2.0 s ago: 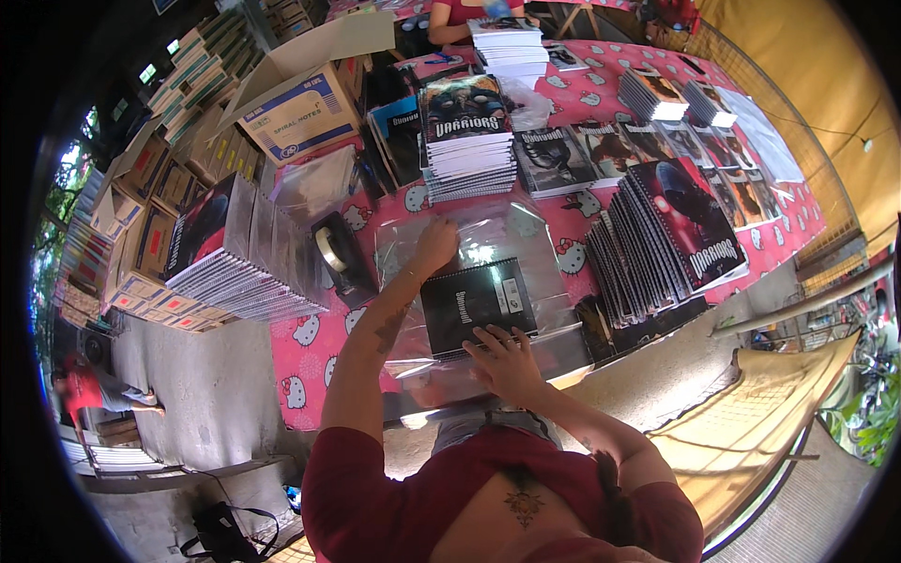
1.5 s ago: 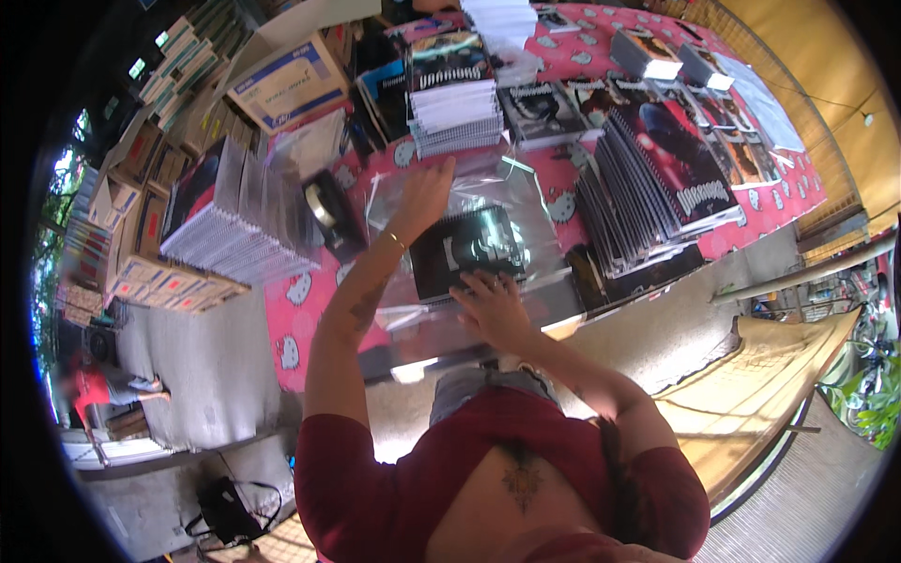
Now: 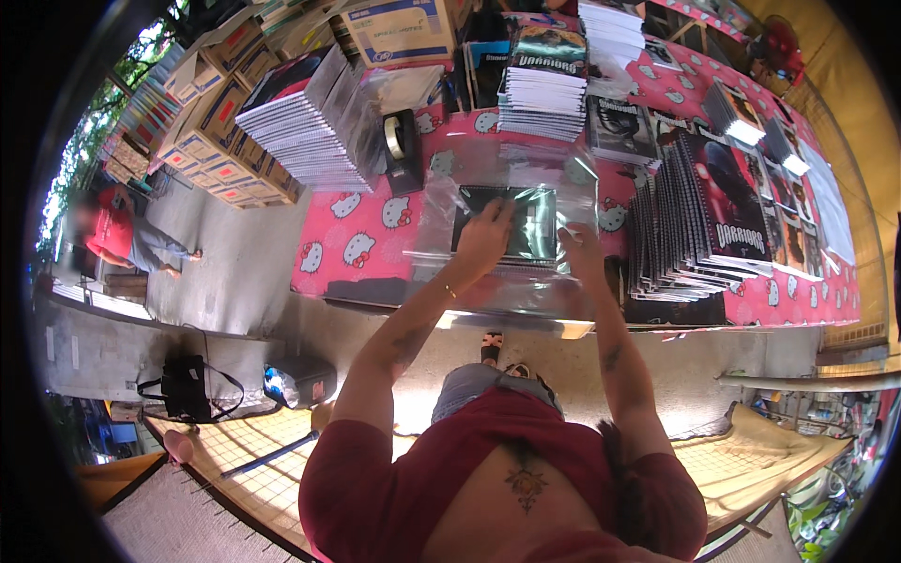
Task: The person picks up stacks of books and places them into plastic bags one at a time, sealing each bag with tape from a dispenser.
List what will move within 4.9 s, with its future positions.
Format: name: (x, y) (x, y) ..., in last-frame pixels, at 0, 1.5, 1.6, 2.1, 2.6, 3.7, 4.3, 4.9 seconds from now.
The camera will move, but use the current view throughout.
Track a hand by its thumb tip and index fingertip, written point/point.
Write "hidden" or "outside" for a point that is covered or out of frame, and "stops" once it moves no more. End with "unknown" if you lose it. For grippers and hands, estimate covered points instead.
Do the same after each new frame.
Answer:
stack of spiral notebooks: (510, 225) (510, 225) (510, 225) (510, 225) (504, 224) (493, 205) (492, 216) (486, 190)
clear plastic wrapping sheet: (507, 229) (500, 227) (500, 229) (497, 230) (504, 228) (494, 201) (492, 209) (478, 175)
left hand: (511, 227)/(514, 214) (379, 192)/(371, 187) (386, 182)/(384, 181) (387, 189)/(381, 192) (504, 236)/(482, 247) (385, 180)/(382, 176) (386, 189)/(385, 187) (440, 165)/(451, 154)
right hand: (562, 232)/(568, 231) (511, 273)/(517, 240) (512, 273)/(517, 240) (513, 273)/(517, 242) (509, 274)/(515, 246) (514, 208)/(515, 187) (454, 205)/(456, 177) (479, 203)/(475, 168)

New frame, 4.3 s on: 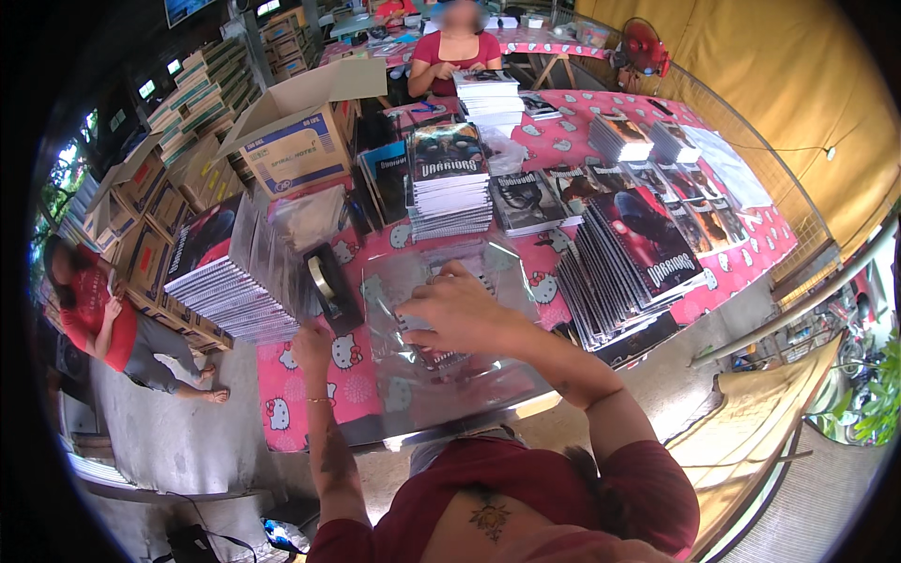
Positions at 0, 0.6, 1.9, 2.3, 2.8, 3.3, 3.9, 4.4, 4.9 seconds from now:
stack of spiral notebooks: (448, 338) (434, 317) (430, 317) (431, 317) (439, 332) (444, 318) stops
clear plastic wrapping sheet: (448, 334) (425, 307) (420, 315) (420, 312) (436, 324) (437, 308) (449, 319) (442, 317) (449, 316)
left hand: (328, 327)/(326, 325) (385, 305)/(394, 293) (369, 315)/(380, 300) (390, 303)/(393, 290) (452, 296)/(444, 268) (412, 239)/(409, 230) (423, 339)/(425, 308) (424, 309)/(408, 281) (439, 278)/(438, 251)
right hand: (412, 341)/(404, 313) (434, 333)/(421, 302) (428, 345)/(409, 294) (427, 341)/(417, 286) (478, 345)/(450, 318) (441, 271)/(427, 254) (465, 322)/(457, 304) (452, 305)/(445, 279) (459, 313)/(443, 284)

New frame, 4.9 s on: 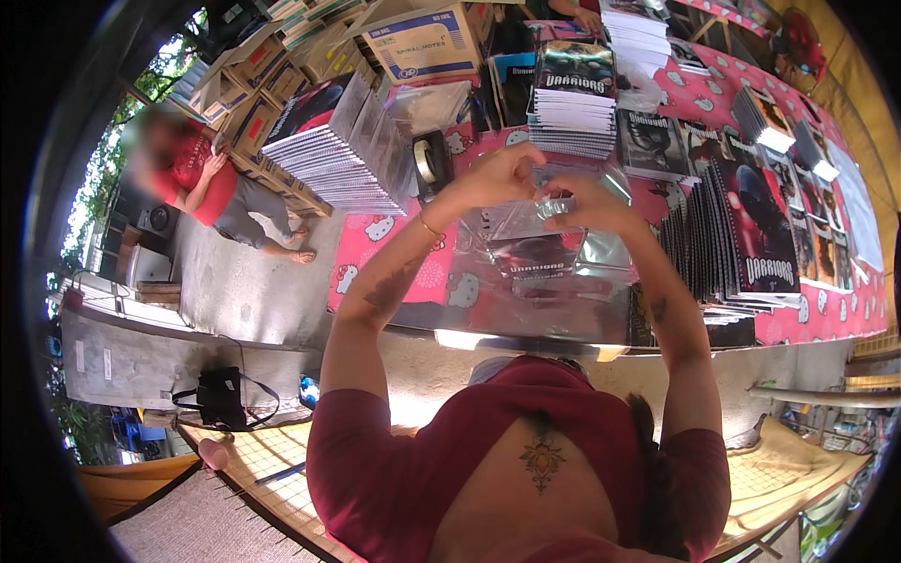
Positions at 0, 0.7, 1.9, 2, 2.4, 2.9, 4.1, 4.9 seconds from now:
stack of spiral notebooks: (535, 236) (536, 243) (532, 234) (529, 235) (534, 233) (525, 238) (549, 228) (518, 247)
clear plastic wrapping sheet: (538, 229) (534, 236) (531, 228) (527, 229) (533, 229) (525, 234) (549, 217) (512, 243)
left hand: (538, 187)/(545, 161) (518, 229)/(516, 213) (428, 190)/(427, 196) (426, 188)/(427, 192) (428, 197)/(421, 198) (528, 206)/(531, 216) (521, 200)/(516, 180) (420, 216)/(418, 216)
right hand: (549, 230)/(543, 197) (546, 234)/(547, 219) (544, 207)/(543, 196) (543, 207)/(543, 194) (545, 207)/(545, 193) (539, 209)/(547, 171) (593, 208)/(592, 187) (495, 236)/(502, 207)

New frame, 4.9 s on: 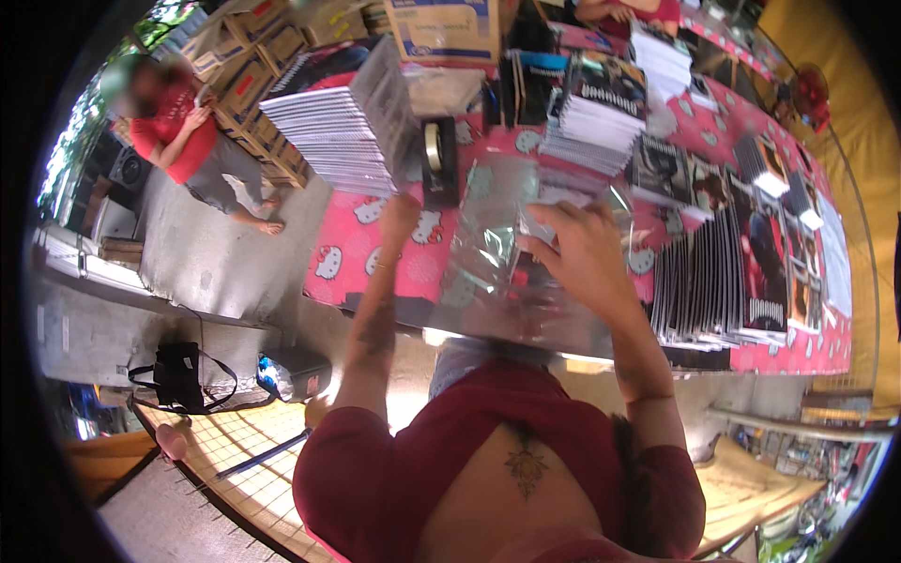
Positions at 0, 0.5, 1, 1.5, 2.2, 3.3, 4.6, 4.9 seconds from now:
stack of spiral notebooks: (552, 260) (565, 240) (562, 252) (586, 247) (586, 247) (566, 237) (557, 237) (549, 239)
clear plastic wrapping sheet: (542, 253) (549, 229) (549, 240) (568, 236) (556, 222) (552, 228) (552, 230) (545, 236)
left hand: (418, 202)/(415, 202) (513, 200)/(522, 196) (567, 221)/(577, 220) (577, 245)/(591, 217) (528, 212)/(536, 195) (547, 221)/(540, 205) (546, 199)/(536, 186) (546, 213)/(548, 220)
right hand: (525, 244)/(536, 213) (560, 257)/(557, 224) (573, 287)/(566, 253) (585, 215)/(586, 190) (575, 187)/(568, 145) (579, 232)/(582, 208) (583, 224)/(583, 205) (578, 227)/(584, 195)

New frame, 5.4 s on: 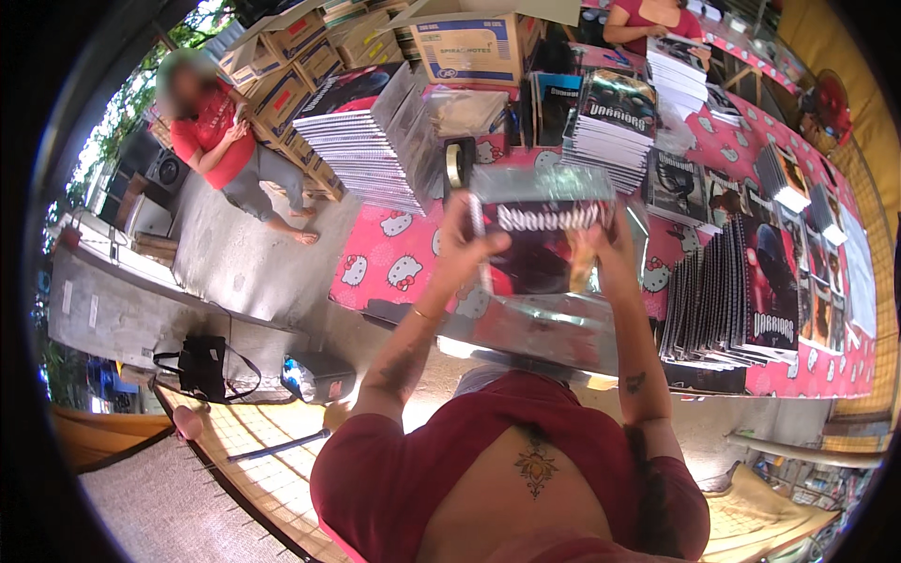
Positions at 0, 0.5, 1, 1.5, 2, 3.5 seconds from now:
stack of spiral notebooks: (542, 232) (350, 75) (342, 86) stops
clear plastic wrapping sheet: (542, 225) (356, 75) (347, 87) stops
stack of spiral notebooks: (764, 281) (764, 281) (759, 285) (760, 286) (765, 295) (395, 246)
left hand: (500, 234)/(483, 192) (310, 82)/(288, 116) (363, 88)/(341, 67) (349, 86)/(325, 69) (707, 293)/(749, 277) (383, 269)/(380, 249)
right hand: (590, 233)/(600, 195) (823, 268)/(831, 251) (791, 280)/(792, 282) (791, 275)/(784, 280) (791, 266)/(774, 266) (399, 259)/(427, 208)

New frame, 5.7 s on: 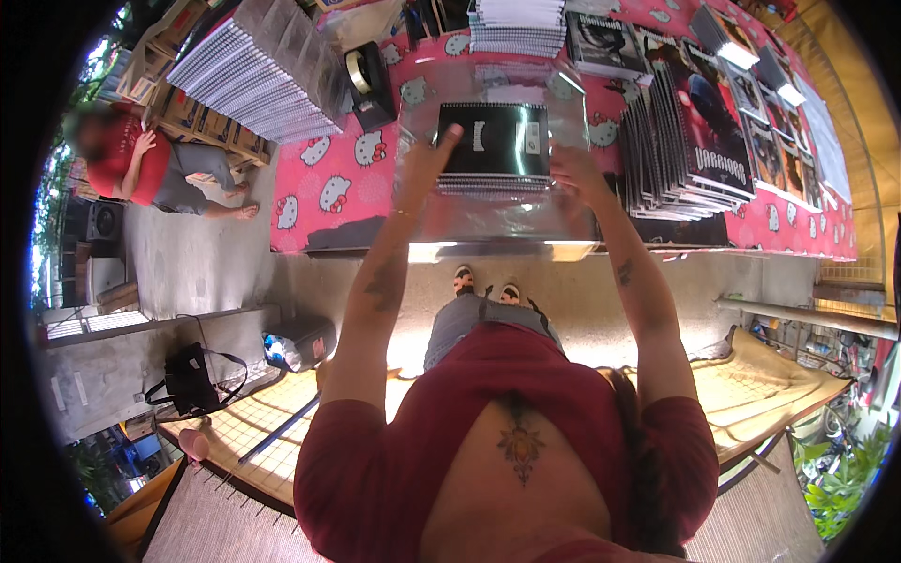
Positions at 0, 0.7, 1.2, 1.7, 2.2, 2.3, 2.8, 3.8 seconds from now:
left hand: (458, 139)/(436, 151) (439, 224)/(436, 217) (431, 157)/(424, 150) (428, 140)/(422, 148) (496, 80)/(497, 78) (498, 82)/(497, 80) (495, 78)/(498, 73) (494, 151)/(497, 143)
right hand: (546, 159)/(555, 164) (546, 228)/(545, 221) (560, 168)/(562, 153) (479, 250)/(472, 218) (459, 205)/(467, 168) (460, 204)/(467, 168) (464, 203)/(467, 168) (477, 193)/(479, 156)

